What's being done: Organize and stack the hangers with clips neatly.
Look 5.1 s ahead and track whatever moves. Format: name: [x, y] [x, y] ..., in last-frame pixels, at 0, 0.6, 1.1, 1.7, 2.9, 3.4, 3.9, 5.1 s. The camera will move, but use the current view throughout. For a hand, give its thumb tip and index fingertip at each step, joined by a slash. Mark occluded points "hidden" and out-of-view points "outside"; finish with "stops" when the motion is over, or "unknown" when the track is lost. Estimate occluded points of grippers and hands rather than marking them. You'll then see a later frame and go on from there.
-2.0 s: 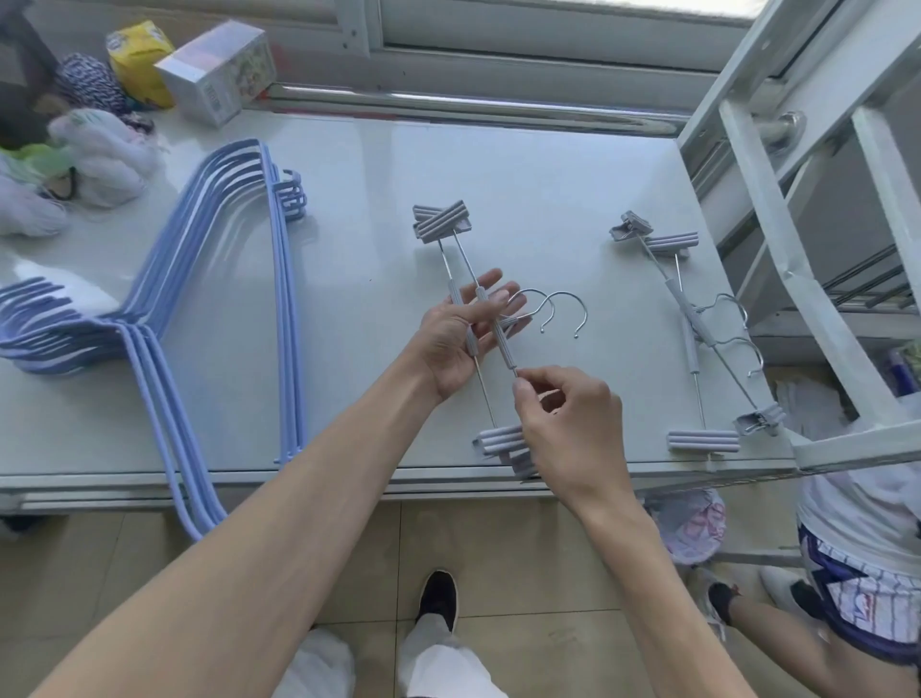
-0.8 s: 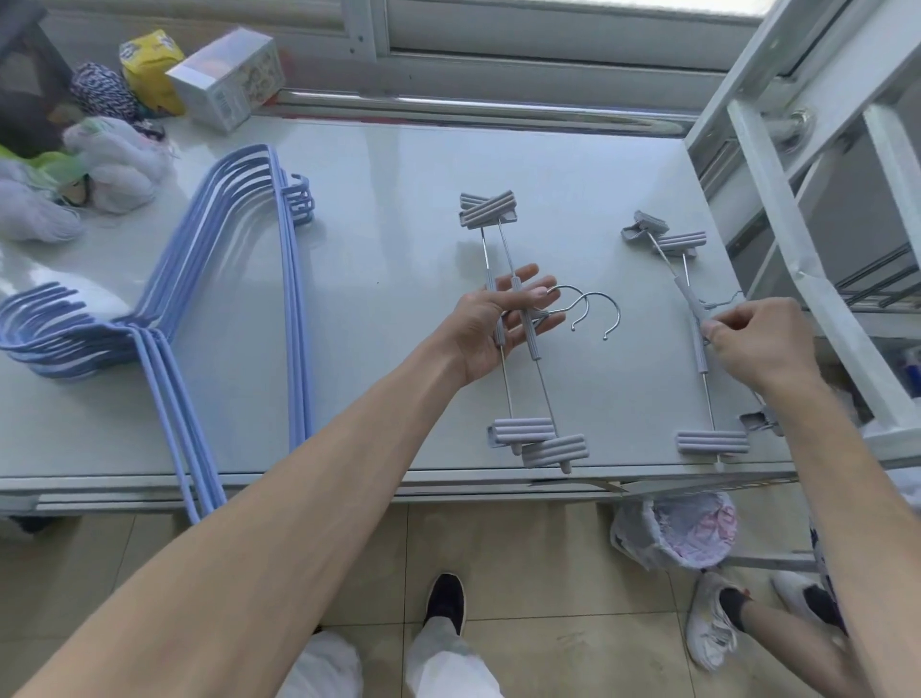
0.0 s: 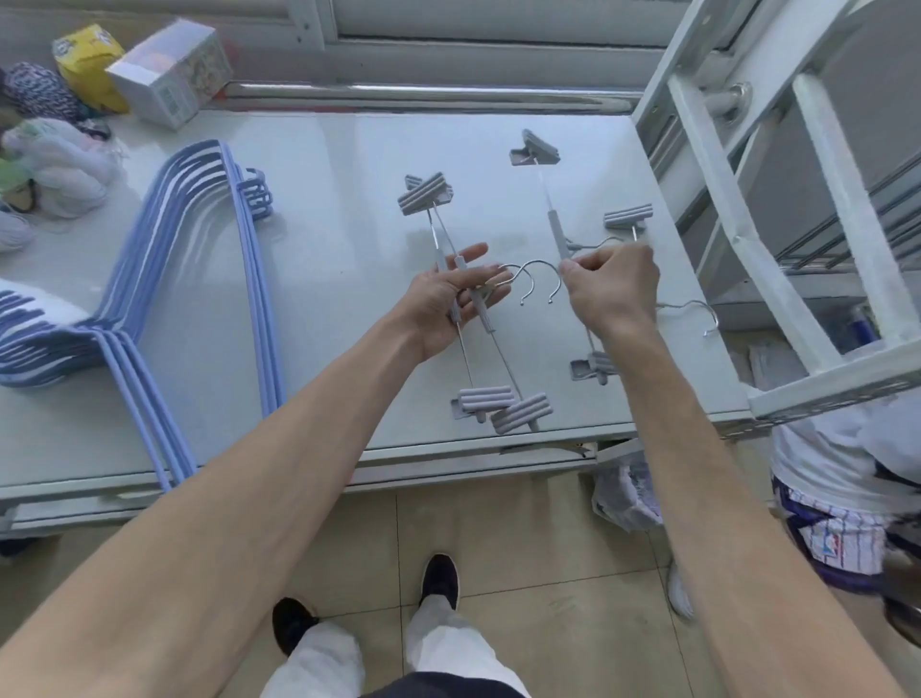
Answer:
grey metal clip hanger: [452, 299] [492, 309] [479, 307] [524, 286] [528, 267] [532, 270] [517, 271] [483, 245]
grey metal clip hanger: [478, 302] [527, 306] [523, 312] [564, 290] [597, 263] [597, 263] [597, 263] [546, 280]
grey metal clip hanger: [564, 250] [563, 295] [542, 309] [580, 297] [614, 278] stops
grey metal clip hanger: [651, 305] [651, 305] [659, 313] [673, 294] [647, 281] [661, 282] [677, 272] [677, 272]
left hand: [498, 274]/[493, 252] [547, 273]/[546, 264] [543, 271]/[537, 258] [586, 266]/[575, 257] [587, 234]/[538, 244] [573, 237]/[503, 216] [541, 251]/[515, 208] [500, 234]/[484, 199]
right hand: [568, 260]/[565, 269] [571, 298]/[580, 341] [666, 342]/[683, 349] [672, 322]/[684, 331] [641, 310]/[645, 321] [624, 309]/[634, 324] [616, 324]/[648, 318] [537, 313]/[544, 329]

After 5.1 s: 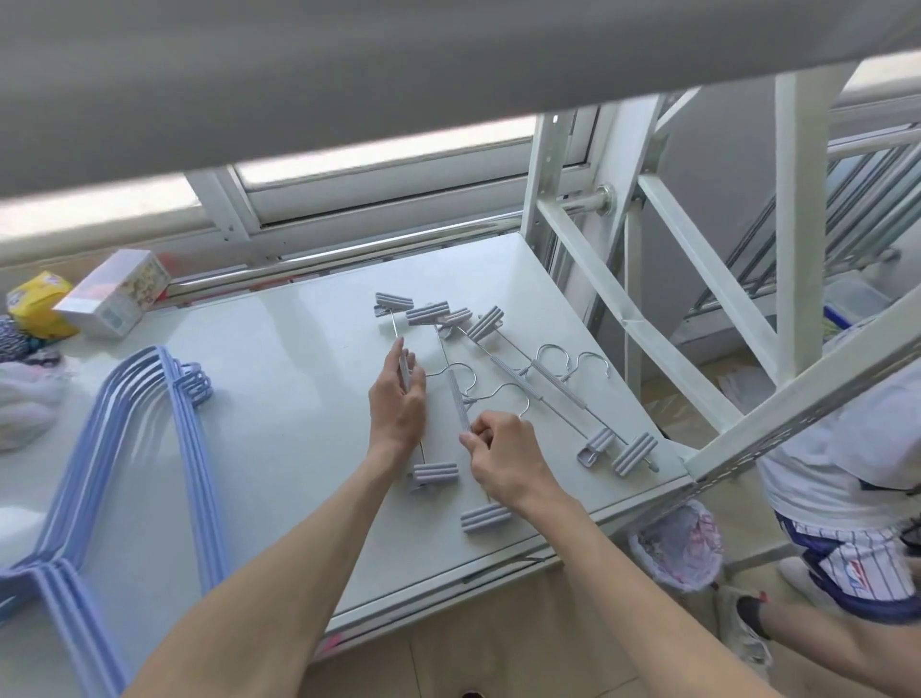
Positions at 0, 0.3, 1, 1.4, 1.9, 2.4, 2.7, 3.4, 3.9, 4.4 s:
grey metal clip hanger: [459, 407] [447, 406] [441, 401] [438, 392] [438, 392] [438, 392] [438, 392] [436, 384] stops
grey metal clip hanger: [520, 384] [520, 384] [519, 394] [483, 409] [462, 393] stops
grey metal clip hanger: [555, 383] [555, 383] [555, 383] [555, 383] [548, 392] [507, 418] [505, 414] [499, 411] [500, 405] [509, 403]
left hand: [419, 367]/[400, 339] [411, 375]/[383, 339] [446, 379]/[421, 339] [445, 370]/[428, 344] [466, 380]/[450, 345] [463, 374]/[449, 348] [460, 370]/[437, 344] [447, 375]/[424, 351] [445, 373]/[427, 344] [344, 394]/[354, 368]
right hand: [464, 433]/[474, 447] [453, 429]/[461, 442] [546, 410]/[542, 399] [498, 435]/[494, 431] [576, 403]/[577, 385] [523, 443]/[530, 449] [476, 460]/[515, 422] [474, 492]/[497, 419] [476, 483]/[501, 405] [392, 466]/[394, 427]

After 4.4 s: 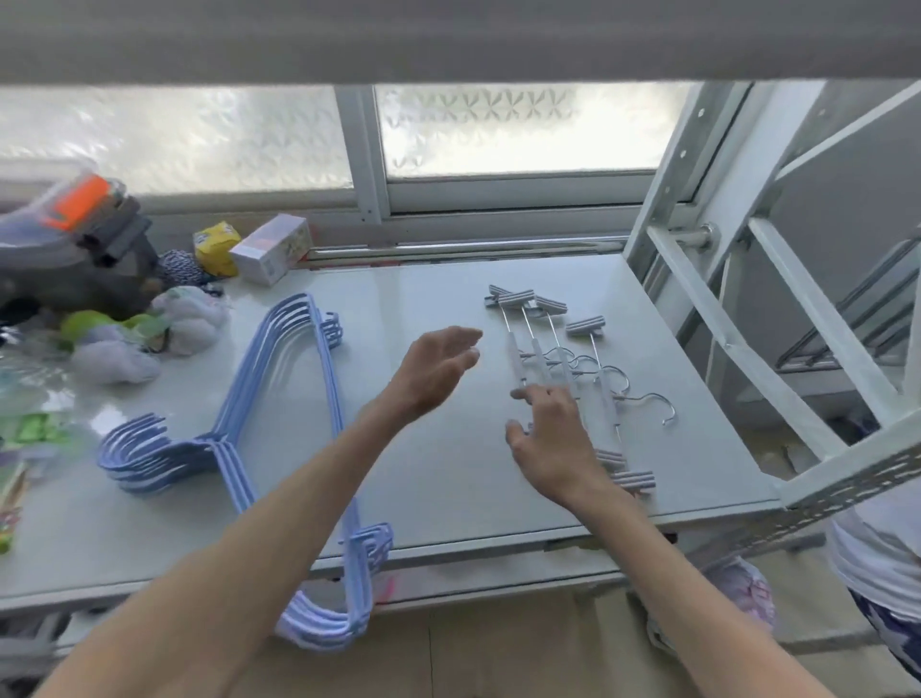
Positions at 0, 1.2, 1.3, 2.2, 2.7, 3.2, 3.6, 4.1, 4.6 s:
stack of blue hangers: [273, 449] [270, 442] [276, 438] [316, 423] [311, 422] [311, 410] [314, 385] [311, 378] [314, 376]
left hand: [474, 354]/[482, 336] [245, 486]/[236, 485] [253, 480]/[244, 478] [288, 471]/[294, 472] [291, 471]/[283, 468] [285, 451]/[281, 444] [288, 417]/[287, 411] [284, 403]/[279, 398] [292, 398]/[280, 397]
right hand: [509, 421]/[511, 391] [335, 465]/[325, 457] [342, 460]/[333, 451] [381, 435]/[376, 417] [385, 447]/[372, 437] [386, 432]/[371, 423] [372, 408]/[365, 396] [372, 391]/[372, 397] [351, 366]/[375, 394]

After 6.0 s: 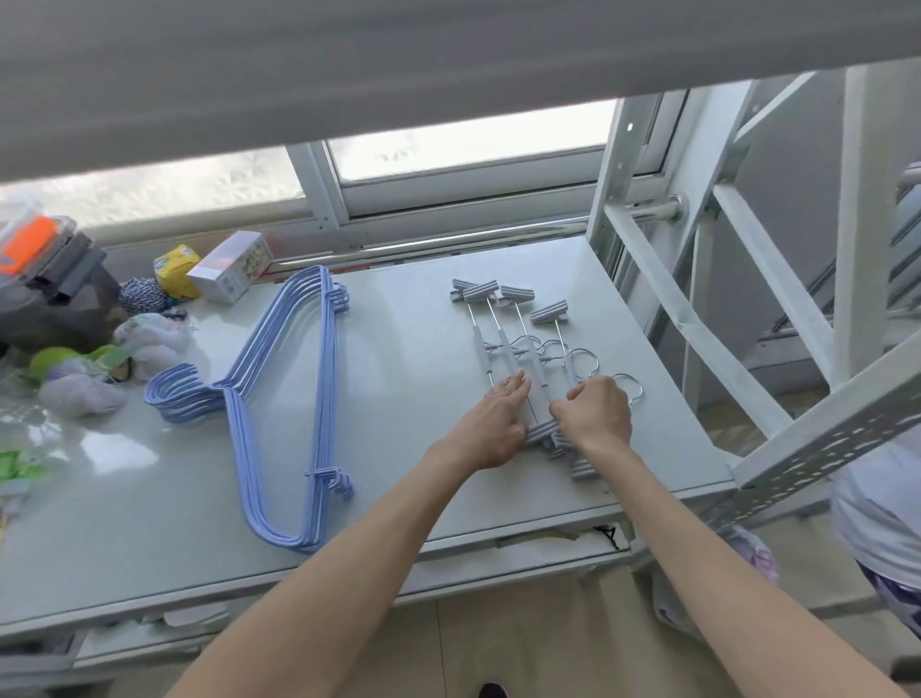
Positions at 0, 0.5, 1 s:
left hand: [514, 418]/[521, 373] [534, 418]/[533, 374] [532, 417]/[533, 374]
right hand: [563, 411]/[565, 412] [579, 402]/[587, 393] [585, 396]/[589, 390]

